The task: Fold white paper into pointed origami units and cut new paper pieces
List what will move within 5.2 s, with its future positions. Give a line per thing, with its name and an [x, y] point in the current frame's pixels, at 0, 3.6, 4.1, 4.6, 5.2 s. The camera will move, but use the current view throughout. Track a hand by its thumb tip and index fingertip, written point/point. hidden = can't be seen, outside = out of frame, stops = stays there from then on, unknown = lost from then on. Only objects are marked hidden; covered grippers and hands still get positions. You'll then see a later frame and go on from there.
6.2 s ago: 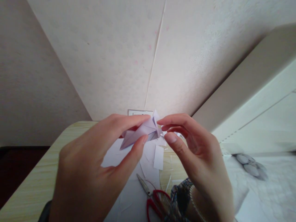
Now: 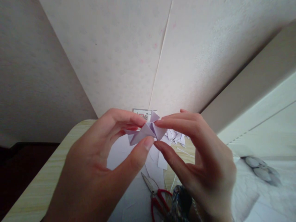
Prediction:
folded white paper origami unit: [148, 130] [173, 152] [172, 164] [168, 151] [166, 145]
left hand: [143, 136]/[146, 127] [143, 142]/[164, 133] [157, 161]/[171, 134] [150, 149]/[169, 135] [153, 144]/[172, 132]
right hand: [162, 137]/[153, 132] [177, 131]/[173, 129] [170, 147]/[164, 160] [177, 150]/[174, 151] [159, 148]/[162, 157]

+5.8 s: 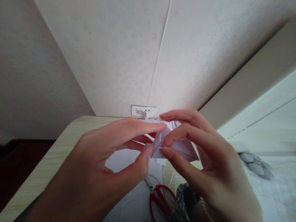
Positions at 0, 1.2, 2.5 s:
folded white paper origami unit: [166, 144] [163, 139] [160, 134]
left hand: [147, 145]/[171, 133] [147, 142]/[164, 133] [141, 140]/[159, 130]
right hand: [160, 147]/[161, 155] [159, 143]/[161, 151] [157, 140]/[160, 148]

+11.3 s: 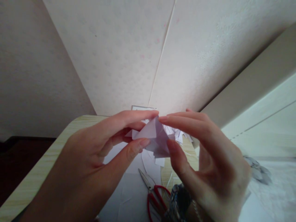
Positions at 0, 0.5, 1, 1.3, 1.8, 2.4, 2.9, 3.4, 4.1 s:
folded white paper origami unit: [154, 135] [151, 138] [153, 139] [153, 130] [152, 140] [153, 145] [155, 146] [154, 144] [153, 142]
left hand: [142, 136]/[158, 114] [147, 131]/[151, 109] [148, 130]/[151, 108] [150, 125]/[149, 99] [149, 133]/[152, 122] [150, 135]/[153, 125] [151, 137]/[152, 127] [152, 134]/[155, 125] [153, 135]/[157, 125]
right hand: [169, 139]/[157, 125] [166, 143]/[159, 133] [167, 134]/[167, 136] [165, 134]/[165, 138] [164, 144]/[164, 148] [167, 145]/[166, 154] [171, 147]/[172, 157] [164, 152]/[164, 157] [167, 140]/[169, 150]

